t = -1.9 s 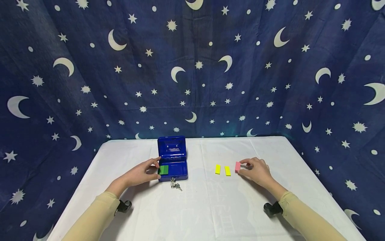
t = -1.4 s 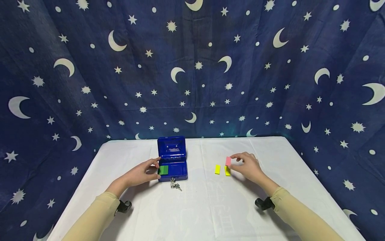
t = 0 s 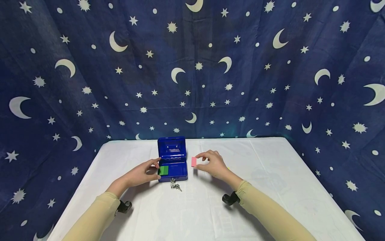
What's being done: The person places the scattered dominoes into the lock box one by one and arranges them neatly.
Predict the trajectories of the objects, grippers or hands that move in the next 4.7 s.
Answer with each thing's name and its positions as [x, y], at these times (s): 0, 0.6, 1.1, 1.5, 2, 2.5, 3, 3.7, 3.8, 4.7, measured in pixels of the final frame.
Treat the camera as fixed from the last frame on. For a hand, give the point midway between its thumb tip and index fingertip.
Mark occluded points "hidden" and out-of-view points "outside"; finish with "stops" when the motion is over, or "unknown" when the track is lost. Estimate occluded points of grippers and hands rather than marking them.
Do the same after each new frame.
pink domino: [194, 162] [185, 162] [178, 163] [174, 164] [171, 168] stops
right hand: [196, 163] [187, 164] [180, 165] [176, 166] [174, 169] stops

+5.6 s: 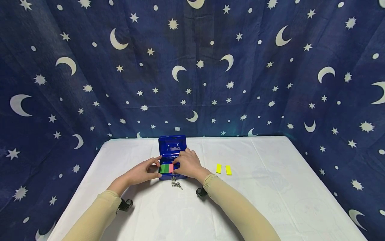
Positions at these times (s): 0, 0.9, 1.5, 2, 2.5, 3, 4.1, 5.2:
right hand: [174, 169] [182, 160] [201, 157] [218, 160] [229, 167] [232, 171] stops

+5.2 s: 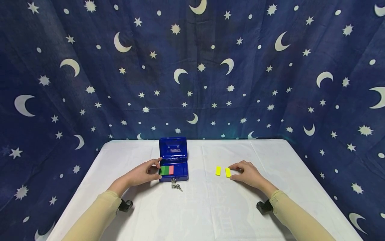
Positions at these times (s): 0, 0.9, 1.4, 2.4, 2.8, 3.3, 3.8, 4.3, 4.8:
yellow domino: [228, 172] [228, 172] [228, 172] [229, 171] [225, 163] [214, 161] [203, 157] [191, 158] [189, 168]
left hand: [161, 173] [161, 174] [161, 173] [161, 173] [162, 173] [161, 173] [163, 171] [164, 170] [167, 181]
right hand: [231, 174] [231, 174] [232, 174] [232, 172] [228, 165] [217, 162] [206, 159] [194, 160] [191, 170]

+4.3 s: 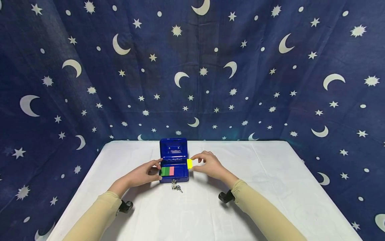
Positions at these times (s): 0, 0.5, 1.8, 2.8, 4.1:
yellow domino: [189, 163] [186, 174] [180, 179] stops
left hand: [161, 174] [164, 186] stops
right hand: [192, 165] [189, 176] [182, 180] stops

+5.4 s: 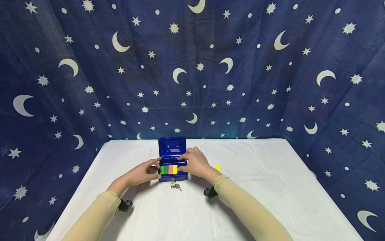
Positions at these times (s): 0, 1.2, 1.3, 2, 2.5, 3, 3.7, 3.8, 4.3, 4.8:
right hand: [179, 166] [194, 162] [197, 161] [215, 164] [219, 170] stops

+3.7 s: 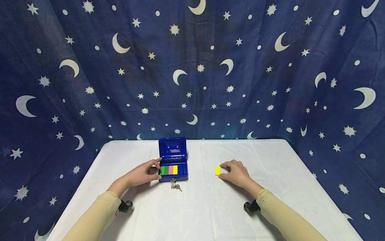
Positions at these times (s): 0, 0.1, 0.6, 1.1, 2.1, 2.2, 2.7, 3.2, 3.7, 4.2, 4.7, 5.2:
yellow domino: [218, 171] [218, 171] [218, 169] [219, 168] [218, 174] [218, 174] [218, 173] [218, 174] [218, 174] [217, 174] [212, 169] [206, 165]
right hand: [221, 172] [222, 172] [222, 171] [222, 171] [221, 176] [221, 176] [222, 176] [221, 176] [221, 176] [221, 176] [215, 171] [209, 167]

